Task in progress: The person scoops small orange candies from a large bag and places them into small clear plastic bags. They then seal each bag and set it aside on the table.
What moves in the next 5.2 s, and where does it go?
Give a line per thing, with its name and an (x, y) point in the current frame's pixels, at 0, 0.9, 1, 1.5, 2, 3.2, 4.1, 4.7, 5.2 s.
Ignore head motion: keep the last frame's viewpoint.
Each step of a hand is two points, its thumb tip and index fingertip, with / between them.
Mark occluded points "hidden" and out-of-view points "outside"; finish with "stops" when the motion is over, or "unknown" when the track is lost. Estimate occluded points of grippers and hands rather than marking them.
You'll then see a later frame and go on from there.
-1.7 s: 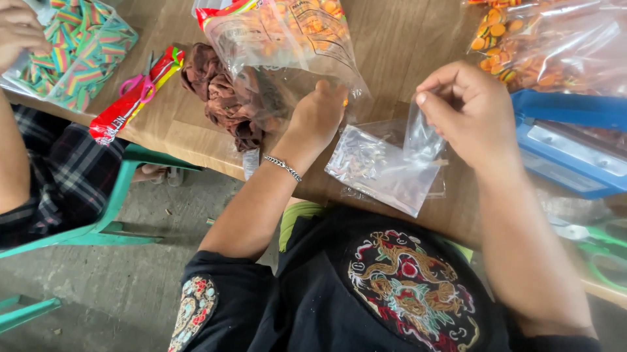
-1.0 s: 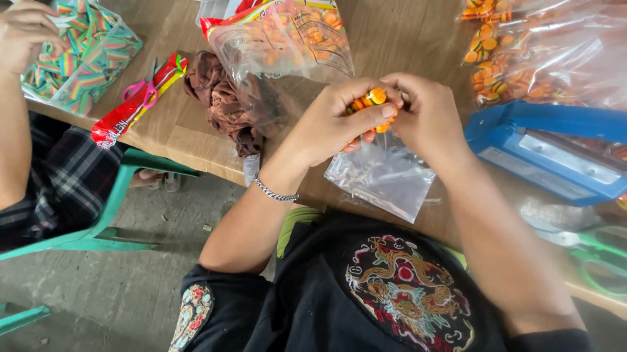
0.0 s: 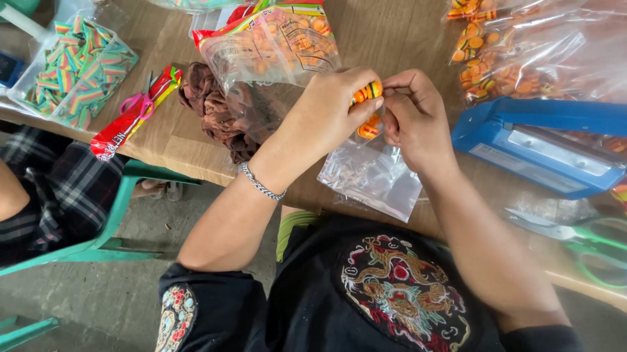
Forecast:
small clear plastic bag: (371, 125) (373, 128) (372, 130) (371, 135) (369, 145) (378, 140) (382, 144) (402, 127) (403, 131)
handful of orange burger candies: (366, 94) (358, 92) (364, 100) (357, 112) (367, 119) (386, 109) (380, 144) (399, 135) (395, 132)
left hand: (378, 101)/(374, 98) (352, 99)/(345, 99) (358, 104)/(354, 103) (356, 126)/(351, 120) (367, 134)/(357, 128) (417, 48)/(413, 75) (400, 71)/(409, 69) (398, 209)/(403, 200) (413, 127)/(397, 120)
right hand: (389, 94)/(385, 91) (386, 100)/(386, 97) (385, 99)/(384, 96) (387, 104)/(383, 100) (392, 112)/(387, 107) (398, 114)/(393, 113) (401, 113)/(400, 112) (427, 105)/(427, 104) (424, 110)/(418, 109)

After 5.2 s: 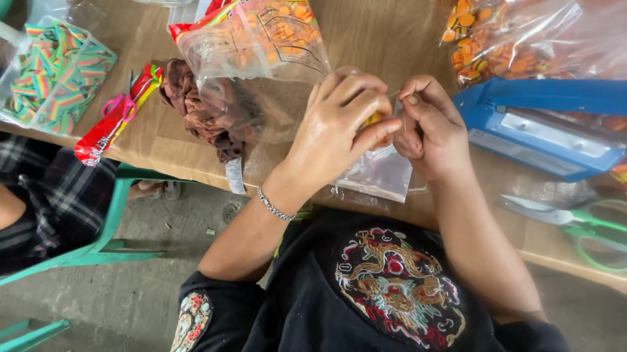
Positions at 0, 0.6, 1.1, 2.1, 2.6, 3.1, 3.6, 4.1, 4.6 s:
small clear plastic bag: (384, 125) (392, 109) (374, 118) outside outside (446, 13) stops
small clear plastic bag: hidden hidden hidden (370, 118) (370, 118) (370, 118) (375, 116) (369, 116) (368, 144)
handful of orange burger candies: (377, 125) (380, 133) (369, 140) (442, 1) (441, 13) (438, 22) stops
left hand: (397, 119)/(379, 112) (394, 85)/(382, 99) (378, 63)/(374, 73) (274, 168)/(284, 149) (275, 157)/(283, 144) (300, 159)/(302, 146) (313, 171)/(316, 158) (327, 171)/(331, 155) (340, 154)/(329, 119)
right hand: (409, 100)/(403, 99) (484, 85)/(477, 36) (427, 134)/(411, 67) outside outside unknown

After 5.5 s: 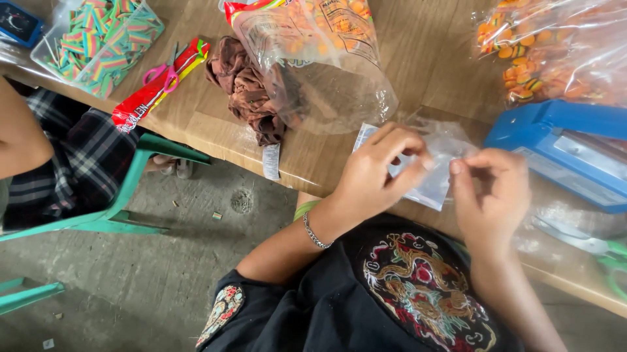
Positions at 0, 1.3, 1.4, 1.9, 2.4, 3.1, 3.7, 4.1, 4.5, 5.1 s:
small clear plastic bag: (439, 149) (473, 137) (471, 136) (470, 137) (470, 137) (468, 139) stops
handful of orange burger candies: hidden hidden hidden (340, 83) (341, 92) (340, 106) (341, 108) (347, 111) (351, 114) (356, 116)
left hand: (426, 163)/(421, 159) (360, 61)/(352, 78) (360, 64)/(352, 81) (323, 90)/(321, 49) (330, 113)/(339, 95) (314, 95)/(336, 84) (321, 103)/(340, 93) (329, 112)/(354, 98) (329, 113)/(360, 104) (334, 98)/(366, 72)
right hand: (455, 162)/(467, 163) (498, 138)/(503, 139) (495, 140)/(501, 139) (492, 142)/(499, 141) (489, 143)/(496, 143) (487, 144)/(493, 143) stops

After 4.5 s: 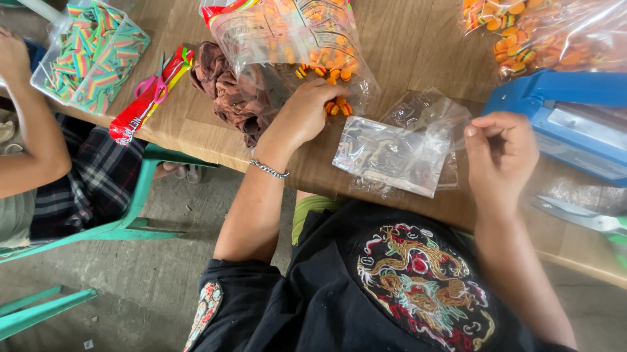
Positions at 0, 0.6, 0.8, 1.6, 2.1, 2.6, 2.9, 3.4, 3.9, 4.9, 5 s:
left hand: (315, 108)/(346, 95) (319, 92)/(350, 62) (318, 90)/(338, 78) (324, 86)/(349, 80) (326, 97)/(349, 97) (324, 73)/(340, 79) (325, 84)/(344, 90) (310, 73)/(336, 68) (314, 72)/(346, 68) (356, 102)/(351, 87) (354, 102)/(348, 95)

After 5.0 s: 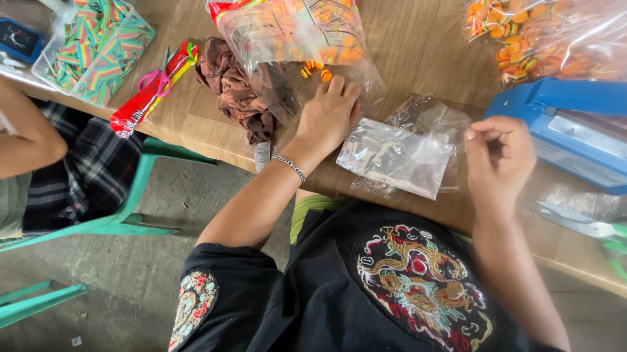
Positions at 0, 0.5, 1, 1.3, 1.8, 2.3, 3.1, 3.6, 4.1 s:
small clear plastic bag: (443, 129) (441, 129) (440, 129) (431, 133) (431, 130) (430, 131) (413, 131) (416, 130) (405, 132)
handful of orange burger candies: hidden hidden (323, 80) (339, 112) (344, 112) (343, 120) (354, 107) (401, 107) (398, 108)
left hand: (357, 102)/(351, 95) (334, 102)/(343, 93) (334, 85)/(341, 80) (346, 120)/(345, 116) (346, 119)/(347, 113) (342, 125)/(343, 121) (371, 124)/(370, 110) (399, 126)/(406, 105) (403, 138)/(409, 112)
right hand: (473, 129)/(479, 128) (473, 129)/(479, 128) (480, 118)/(486, 120) (472, 124)/(476, 124) (471, 121)/(475, 122) (467, 121)/(472, 121) (440, 113)/(441, 111) (418, 105)/(424, 98) (420, 109)/(419, 108)

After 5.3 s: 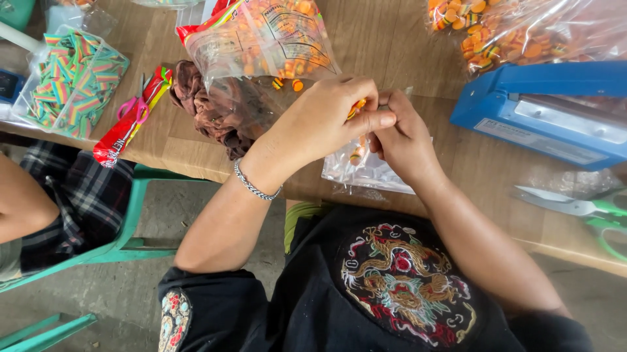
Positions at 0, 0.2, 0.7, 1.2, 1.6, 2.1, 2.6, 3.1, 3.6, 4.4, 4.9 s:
small clear plastic bag: (357, 152) (356, 147) (357, 145) (371, 132) (364, 107) (350, 131) (338, 141) (339, 144) (336, 141) (343, 153) (350, 129)
handful of orange burger candies: (356, 110) (355, 146) (343, 112) (350, 113) (357, 113) (346, 110) (335, 107) (336, 138) (332, 136) (341, 148) (345, 136)
left hand: (392, 119)/(366, 117) (381, 103)/(369, 109) (356, 125)/(357, 118) (352, 140)/(368, 125) (327, 132)/(369, 97) (332, 147)/(331, 141) (345, 121)/(346, 118) (343, 122)/(332, 114) (370, 65)/(365, 83) (354, 90)/(365, 98) (369, 145)/(348, 113)
right hand: (375, 116)/(372, 119) (371, 111)/(372, 118) (376, 117)/(371, 114) (386, 130)/(375, 118) (383, 93)/(375, 95) (360, 112)/(356, 119) (356, 113)/(359, 95) (355, 115)/(361, 100) (353, 114)/(357, 100) (345, 101)/(352, 118) (372, 108)/(377, 91)

